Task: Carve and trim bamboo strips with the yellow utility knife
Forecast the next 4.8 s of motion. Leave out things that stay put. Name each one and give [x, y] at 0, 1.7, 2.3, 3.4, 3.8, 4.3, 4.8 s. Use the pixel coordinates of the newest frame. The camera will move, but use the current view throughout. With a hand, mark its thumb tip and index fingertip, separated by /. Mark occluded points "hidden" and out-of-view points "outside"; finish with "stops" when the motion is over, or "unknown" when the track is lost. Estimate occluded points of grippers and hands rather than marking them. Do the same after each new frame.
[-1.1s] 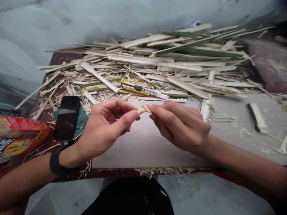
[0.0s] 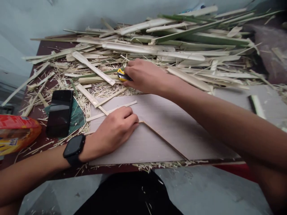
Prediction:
yellow utility knife: [126, 75] [141, 95] [157, 95] [164, 100] [161, 103] [160, 105] [158, 103]
left hand: [137, 122]/[135, 125] [139, 124]/[133, 130] [137, 122]/[131, 130] [140, 123]/[133, 130] [138, 122]/[129, 129] [141, 122]/[133, 130] [143, 122]/[132, 131]
right hand: [124, 83]/[129, 79] [129, 75]/[132, 80] [151, 86]/[148, 80] [159, 130]/[165, 115] [160, 119]/[159, 114] [152, 128]/[161, 116] [152, 131]/[156, 119]

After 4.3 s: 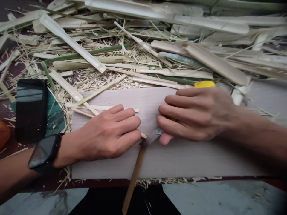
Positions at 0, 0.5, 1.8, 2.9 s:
yellow utility knife: [177, 115] [174, 112] hidden [178, 107]
thin bent bamboo strip: [143, 139] [144, 139] [145, 152] [143, 154]
right hand: [155, 137]/[168, 121] [154, 141]/[161, 125] unknown

